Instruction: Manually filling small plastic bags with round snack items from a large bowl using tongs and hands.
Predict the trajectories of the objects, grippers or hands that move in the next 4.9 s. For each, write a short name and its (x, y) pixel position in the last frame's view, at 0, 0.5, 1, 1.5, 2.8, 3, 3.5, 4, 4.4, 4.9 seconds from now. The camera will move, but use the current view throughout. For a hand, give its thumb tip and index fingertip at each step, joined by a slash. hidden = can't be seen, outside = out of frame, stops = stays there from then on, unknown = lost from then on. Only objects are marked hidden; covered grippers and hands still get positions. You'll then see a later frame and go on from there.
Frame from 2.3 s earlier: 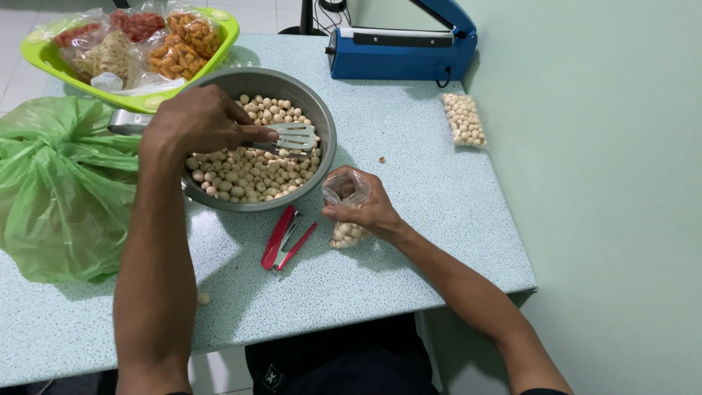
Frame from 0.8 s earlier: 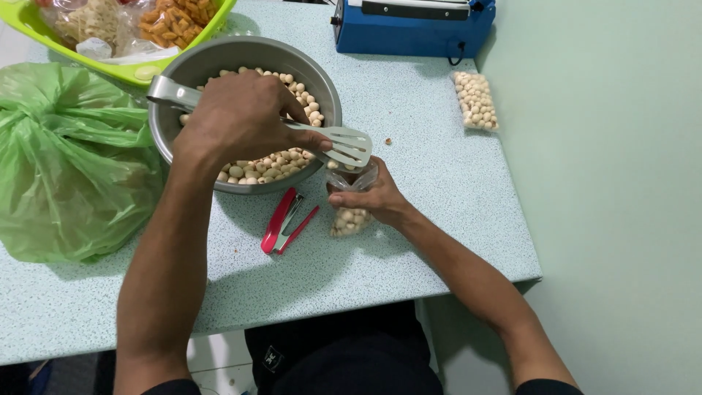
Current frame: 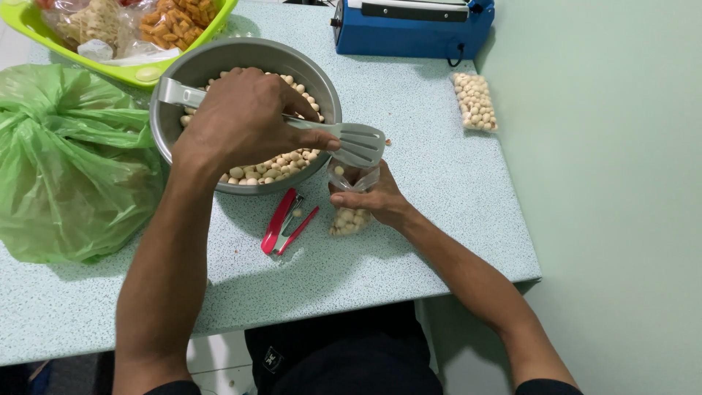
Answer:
metal tongs: (274, 121) (203, 106) (174, 239) (165, 273) (204, 259) (219, 262) (242, 248) (281, 206) (260, 175) (360, 111)
small open plastic bag of round snacks: (352, 202) (365, 184) (368, 183) (366, 186) (370, 184) (378, 182) (378, 184) (369, 198) (390, 175) (419, 155)
red stapler: (287, 225) (287, 225) (287, 225) (287, 225) (244, 224) (259, 240) stops
left hand: (340, 149)/(316, 115) (307, 134)/(274, 105) (251, 228)/(237, 232) (242, 242)/(233, 261) (282, 240)/(245, 231) (289, 247)/(257, 220) (294, 235)/(272, 220) (351, 189)/(321, 162) (338, 163)/(316, 143) (339, 147)/(345, 135)
right hand: (334, 199)/(335, 145) (350, 179)/(351, 153) (350, 178)/(352, 153) (348, 181)/(349, 158) (351, 178)/(353, 154) (361, 173)/(362, 150) (360, 180)/(360, 154) (351, 192)/(349, 166) (367, 161)/(374, 141) (403, 131)/(413, 119)

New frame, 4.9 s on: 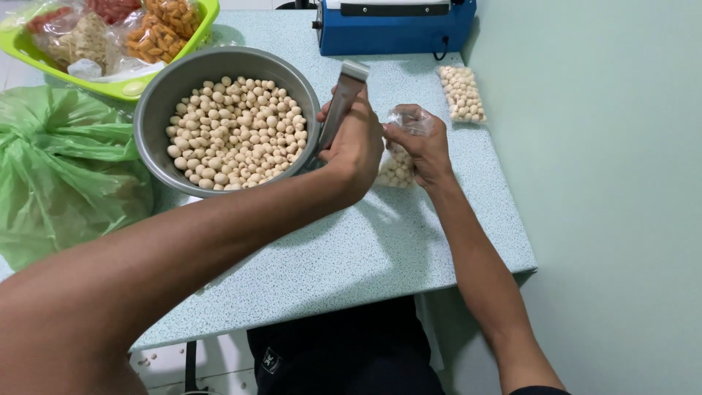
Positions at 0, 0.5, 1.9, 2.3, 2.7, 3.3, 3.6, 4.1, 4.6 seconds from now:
metal tongs: (340, 110) (345, 106) (321, 65) (361, 85) (352, 87) (234, 117) (244, 129) (141, 110) (169, 110)
small open plastic bag of round snacks: (401, 150) (401, 149) (439, 126) (443, 126) (439, 128) (358, 185) (355, 186) (346, 188) (346, 188)
left hand: (322, 147)/(327, 135) (326, 138)/(331, 129) (372, 89)/(344, 104) (386, 113)/(371, 118) (380, 112)/(367, 121) (327, 141)/(316, 129) (330, 153)/(312, 132) (229, 101)/(171, 121) (238, 105)/(191, 119)
right hand: (383, 127)/(394, 114) (383, 124)/(394, 113) (419, 104)/(433, 91) (422, 103)/(438, 90) (417, 108)/(432, 93) (336, 176)/(340, 150) (334, 176)/(336, 148) (327, 188)/(324, 164) (324, 188)/(324, 162)

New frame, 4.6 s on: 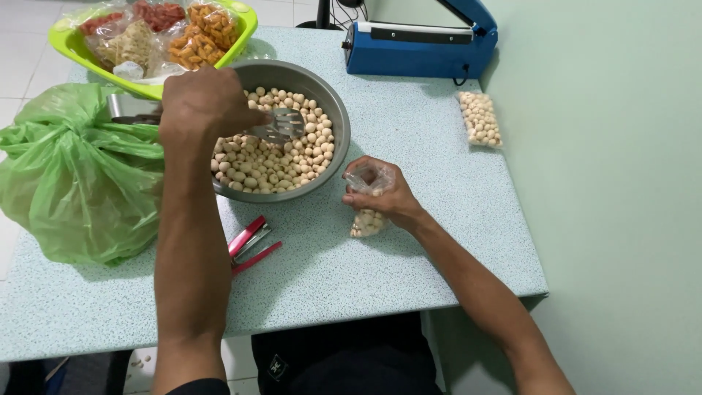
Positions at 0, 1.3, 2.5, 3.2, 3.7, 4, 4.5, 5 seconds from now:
metal tongs: (208, 116) (244, 83) (228, 100) (270, 113) (273, 106) (209, 86) (233, 100) (238, 109)
left hand: (273, 117)/(227, 127) (262, 72)/(250, 86) (242, 90)/(237, 98) (286, 98)/(289, 110) (293, 101)/(268, 103) (236, 76)/(205, 65) (255, 96)/(241, 101) (248, 97)/(234, 93)

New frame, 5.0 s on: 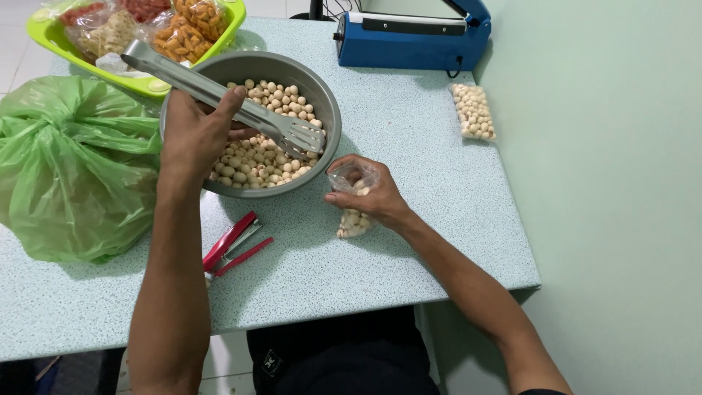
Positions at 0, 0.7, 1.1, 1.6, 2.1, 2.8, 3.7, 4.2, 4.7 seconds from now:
metal tongs: (226, 101) (239, 97) (251, 94) (195, 82) (219, 94) (211, 94) (192, 78) (203, 88) (223, 98)
left hand: (236, 89)/(222, 85) (251, 85)/(223, 114) (264, 85)/(247, 84) (222, 78)/(212, 97) (240, 87)/(224, 88) (223, 83)/(192, 99) (222, 70)/(177, 61) (221, 81)/(199, 101) (241, 90)/(223, 90)

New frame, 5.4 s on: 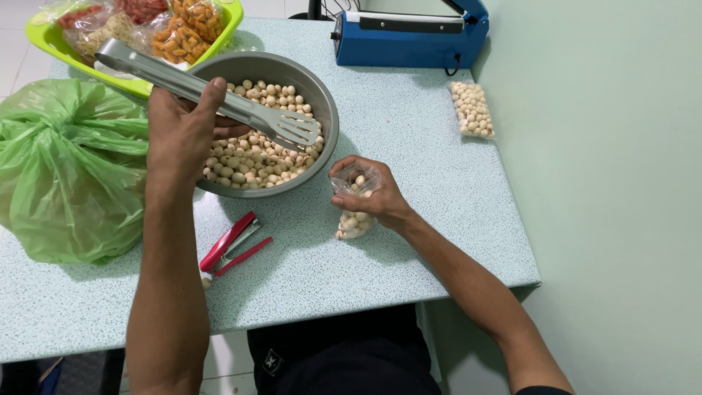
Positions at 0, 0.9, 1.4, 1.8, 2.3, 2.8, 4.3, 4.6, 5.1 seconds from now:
metal tongs: (211, 95) (263, 108) (253, 97) (266, 76) (488, 78) (500, 82) (314, 83) (233, 51) (220, 74)
small open plastic bag of round snacks: (355, 204) (356, 206) (354, 206) (354, 206) (361, 213) (358, 220) (352, 209) (357, 203) (357, 204)
left hand: (221, 83)/(198, 91) (278, 101)/(260, 99) (273, 94)/(243, 106) (293, 75)/(268, 66) (498, 89)/(495, 57) (507, 93)/(514, 61) (341, 107)/(315, 64) (242, 31)/(215, 15) (240, 69)/(232, 73)

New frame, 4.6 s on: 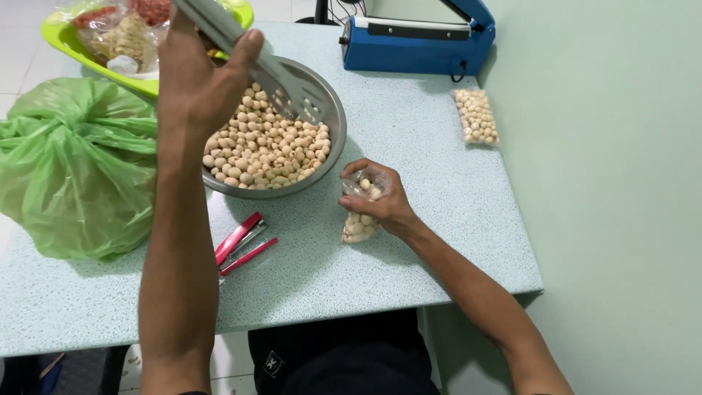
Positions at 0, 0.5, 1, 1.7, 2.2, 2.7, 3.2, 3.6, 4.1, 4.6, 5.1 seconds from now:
metal tongs: (247, 55) (232, 77) (231, 81) (228, 81) (244, 83) (301, 101) (297, 86) (277, 71) (240, 80) (239, 87) (236, 88)
left hand: (257, 36)/(231, 20) (252, 72)/(244, 76) (248, 78)/(229, 68) (236, 70)/(220, 81) (248, 67)/(246, 71) (308, 87)/(301, 92) (310, 85)/(297, 73) (281, 59)/(256, 44) (256, 74)/(241, 73) (253, 82)/(233, 82) (241, 74)/(225, 81)

